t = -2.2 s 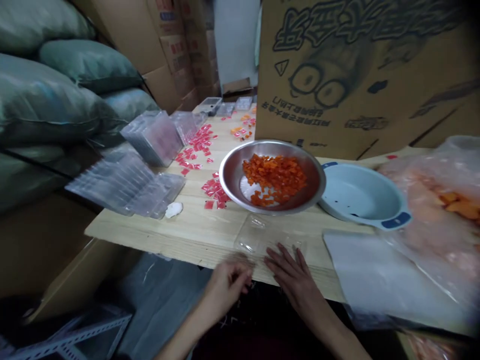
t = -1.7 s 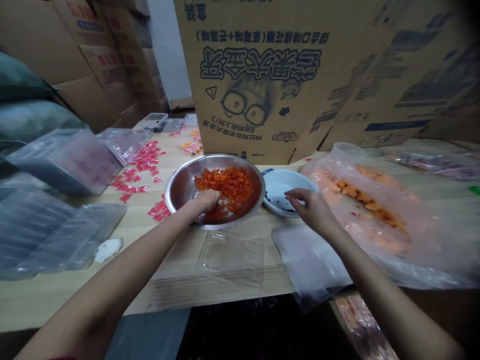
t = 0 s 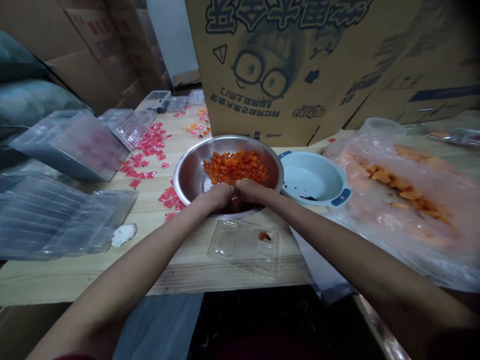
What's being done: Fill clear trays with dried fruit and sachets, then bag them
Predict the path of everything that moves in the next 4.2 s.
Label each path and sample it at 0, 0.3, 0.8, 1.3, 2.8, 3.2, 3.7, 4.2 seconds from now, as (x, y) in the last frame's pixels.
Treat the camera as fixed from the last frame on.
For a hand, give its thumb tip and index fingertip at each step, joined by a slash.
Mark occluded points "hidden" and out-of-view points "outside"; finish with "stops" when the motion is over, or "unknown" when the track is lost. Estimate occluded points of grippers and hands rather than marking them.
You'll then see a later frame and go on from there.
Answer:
left hand: (229, 202)/(229, 203) (215, 187)/(218, 184) (266, 250)/(268, 256) (228, 201)/(231, 198) (237, 187)/(240, 189) (271, 274)/(280, 276) (173, 217)/(170, 212) (172, 225)/(175, 218)
right hand: (240, 199)/(237, 197) (241, 197)/(237, 196) (273, 242)/(275, 246) (276, 247)/(273, 248) (256, 192)/(252, 192) (282, 260)/(273, 254) (260, 265)/(256, 242) (266, 269)/(257, 249)

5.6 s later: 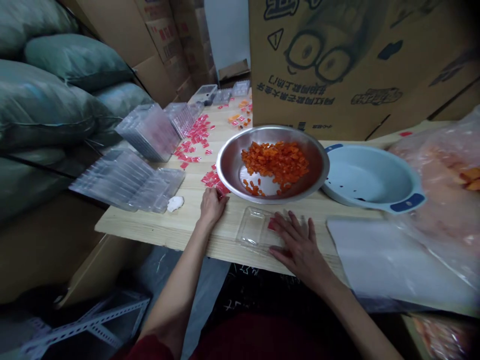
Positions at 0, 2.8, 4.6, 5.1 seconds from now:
red sachet: (221, 195) hidden hidden (271, 237)
pale orange fruit slice: hidden outside (276, 206) (261, 213)
pale orange fruit slice: hidden hidden outside (251, 223)
left hand: (226, 197)/(222, 195) (298, 242)/(296, 238) (297, 228)/(294, 219) (249, 228)/(251, 225)
right hand: (273, 246)/(271, 221) outside (455, 216)/(464, 212) (273, 228)/(270, 217)

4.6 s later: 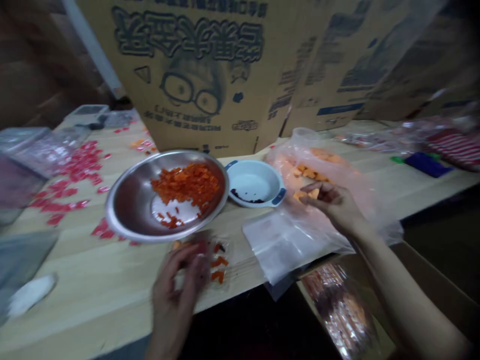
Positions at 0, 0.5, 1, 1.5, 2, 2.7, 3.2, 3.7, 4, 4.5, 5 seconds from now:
clear plastic compartment tray: (201, 260) (190, 274) (187, 267) (180, 289) (180, 289) (180, 289) (180, 289) (194, 276) (191, 261) (193, 271) (196, 278)
clear plastic tray lid: hidden hidden hidden hidden hidden outside (93, 331) (194, 273) (191, 260) (192, 270) (196, 277)
red sachet: (201, 247) (196, 254) (192, 261) (188, 269) (188, 269) (188, 269) (188, 269) (193, 261) (189, 249) (191, 259) (192, 267)
red sachet: hidden (180, 284) (184, 286) (181, 305) (181, 305) (181, 305) (181, 305) (199, 286) (194, 271) (200, 283) (206, 286)
pale orange fruit slice: (178, 245) (168, 258) (168, 261) (154, 288) (154, 288) (154, 288) (154, 288) (177, 268) (175, 257) (172, 275) (174, 287)
pale orange fruit slice: (313, 193) (156, 276) (166, 277) (153, 309) (153, 309) (153, 309) (153, 309) (176, 288) (174, 274) (180, 293) (186, 302)
small dark dried fruit piece: hidden hidden hidden hidden hidden hidden hidden (211, 251) (207, 240) (209, 246) (208, 248)
left hand: (201, 262)/(200, 250) (161, 281)/(163, 274) (163, 274)/(170, 263) outside outside outside outside (161, 282)/(157, 266) (161, 262)/(156, 257) (176, 288)/(173, 274) (178, 299)/(178, 281)
right hand: (288, 207)/(293, 202) (188, 266)/(184, 253) (180, 265)/(173, 252) (211, 285)/(194, 255) (211, 293)/(191, 263) (207, 283)/(195, 259) (165, 308)/(170, 258) (222, 257)/(226, 246) (219, 243)/(219, 234) (244, 257)/(245, 244) (261, 270)/(259, 264)

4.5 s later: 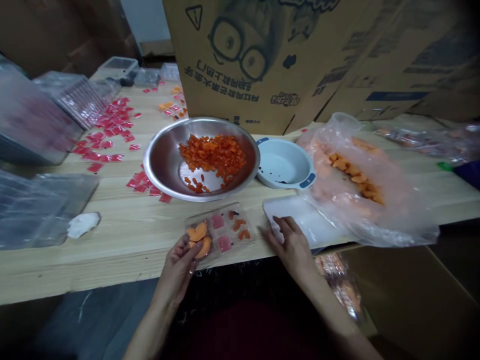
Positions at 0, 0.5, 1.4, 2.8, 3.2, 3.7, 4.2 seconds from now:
clear plastic compartment tray: (218, 232) (221, 238) (220, 246) (239, 254) (247, 261) (249, 254) (259, 250)
clear plastic tray lid: (218, 231) (221, 237) (221, 245) (239, 253) (248, 260) (249, 253) (259, 248)
small clear plastic bag: hidden hidden (290, 226) (264, 236) (263, 243) (265, 236) (264, 243)
red sachet: (217, 221) (218, 228) (218, 233) (236, 239) (248, 246) (253, 240) hidden
red sachet: (224, 243) (229, 247) (230, 253) (251, 258) (265, 265) hidden hidden
pale orange fruit slice: (197, 232) (199, 242) (199, 249) (220, 258) (233, 263) (236, 254) hidden
pale orange fruit slice: (204, 248) (209, 257) (211, 264) (235, 273) (247, 278) (247, 268) hidden
left hand: (206, 242)/(199, 231) (207, 251)/(203, 238) (208, 260)/(204, 246) (235, 269)/(226, 254) (246, 273)/(238, 258) (250, 267)/(244, 252) (244, 284)/(241, 265)
right hand: (266, 229)/(267, 219) (279, 243)/(277, 238) (291, 237)/(283, 237) (273, 242)/(275, 248) (273, 235)/(273, 234) (261, 240)/(257, 244) (245, 276)/(241, 284)

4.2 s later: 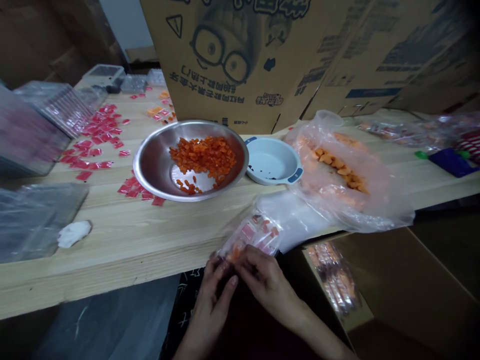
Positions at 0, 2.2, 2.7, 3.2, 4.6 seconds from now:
clear plastic compartment tray: hidden hidden outside (87, 227) (212, 225)
left hand: (238, 277)/(235, 260) outside outside (44, 263)/(68, 264) (196, 172)/(196, 174)

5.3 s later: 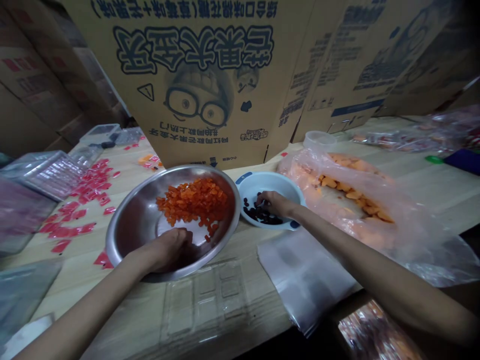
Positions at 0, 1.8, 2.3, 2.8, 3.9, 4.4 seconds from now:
small dark dried fruit piece: (259, 203) (232, 273) stops
left hand: (193, 252)/(188, 253) (167, 239)/(175, 235) (171, 250)/(177, 246) (171, 245)/(173, 237) (149, 286)/(155, 275) (158, 321)/(169, 306)
right hand: (265, 208)/(256, 208) (202, 226)/(194, 229) (199, 244)/(192, 246) (193, 250)/(195, 238) (233, 327)/(218, 310) (233, 330)/(218, 315)

